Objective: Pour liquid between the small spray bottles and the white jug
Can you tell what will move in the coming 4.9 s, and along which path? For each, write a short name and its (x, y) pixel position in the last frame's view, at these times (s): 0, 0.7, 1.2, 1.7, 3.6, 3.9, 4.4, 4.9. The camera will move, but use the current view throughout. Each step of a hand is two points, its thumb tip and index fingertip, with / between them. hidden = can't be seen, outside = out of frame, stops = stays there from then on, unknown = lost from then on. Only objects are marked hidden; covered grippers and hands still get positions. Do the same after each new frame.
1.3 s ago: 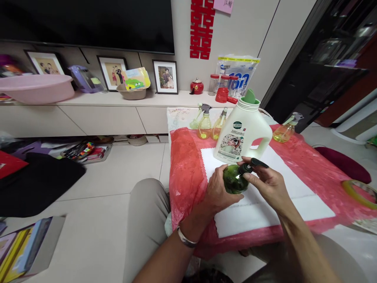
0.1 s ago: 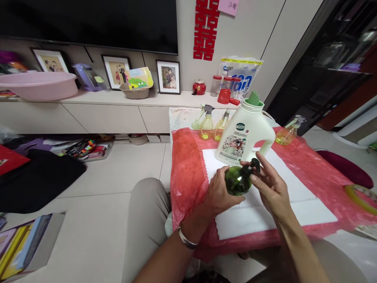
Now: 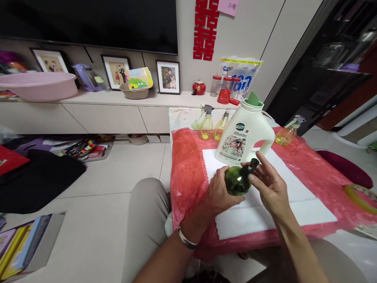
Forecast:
dark green pump bottle: (237, 180) (237, 180) (237, 181) (237, 178) hidden (297, 148) stops
left hand: (244, 199)/(230, 168) (244, 199)/(229, 168) (244, 200)/(230, 168) (242, 192)/(226, 166) (234, 194)/(233, 180) (234, 194)/(232, 180) stops
right hand: (250, 176)/(257, 153) (246, 174)/(254, 153) (242, 177)/(252, 155) (232, 186)/(243, 162) unknown

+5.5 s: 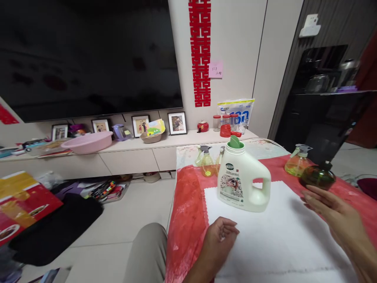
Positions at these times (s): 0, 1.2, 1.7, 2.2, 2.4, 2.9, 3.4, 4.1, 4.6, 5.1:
yellow translucent spray bottle: (207, 166) (206, 164) (205, 163) (214, 210) (235, 227) (240, 236) (240, 238) (241, 239) stops
grey trigger spray head with tube: (204, 149) (204, 149) (202, 148) (199, 175) (224, 190) (241, 209) (243, 212) (253, 215) (250, 213) (252, 211)
left hand: (238, 236)/(235, 228) (213, 168)/(201, 159) (212, 165)/(203, 158) (224, 213)/(209, 192) (247, 241)/(230, 208) (254, 252)/(246, 220) (254, 254)/(237, 218) (254, 255)/(236, 218) (254, 256)/(236, 218) (256, 261)/(239, 218)
right hand: (304, 199)/(307, 187) (315, 200)/(317, 194) (318, 201)/(318, 194) (312, 200)/(313, 202) (269, 214)/(265, 208) (242, 221)/(244, 195) (247, 221)/(251, 185) (243, 228)/(247, 185) (245, 230)/(238, 192) (251, 222)/(241, 189)

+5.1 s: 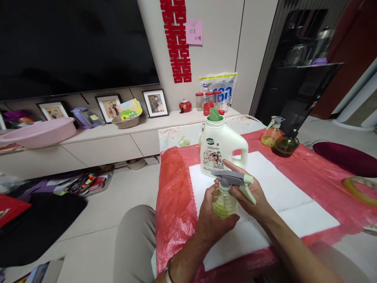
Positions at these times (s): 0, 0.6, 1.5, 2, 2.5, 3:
yellow translucent spray bottle: (224, 204) (224, 203) (219, 199) (215, 196) (213, 194) (215, 191)
grey trigger spray head with tube: (230, 178) (230, 175) (249, 170) (256, 168) (255, 172) (255, 172)
left hand: (234, 217)/(220, 187) (235, 218)/(221, 188) (231, 211)/(215, 186) (228, 205)/(209, 184) (223, 201)/(206, 181) (224, 202)/(208, 180)

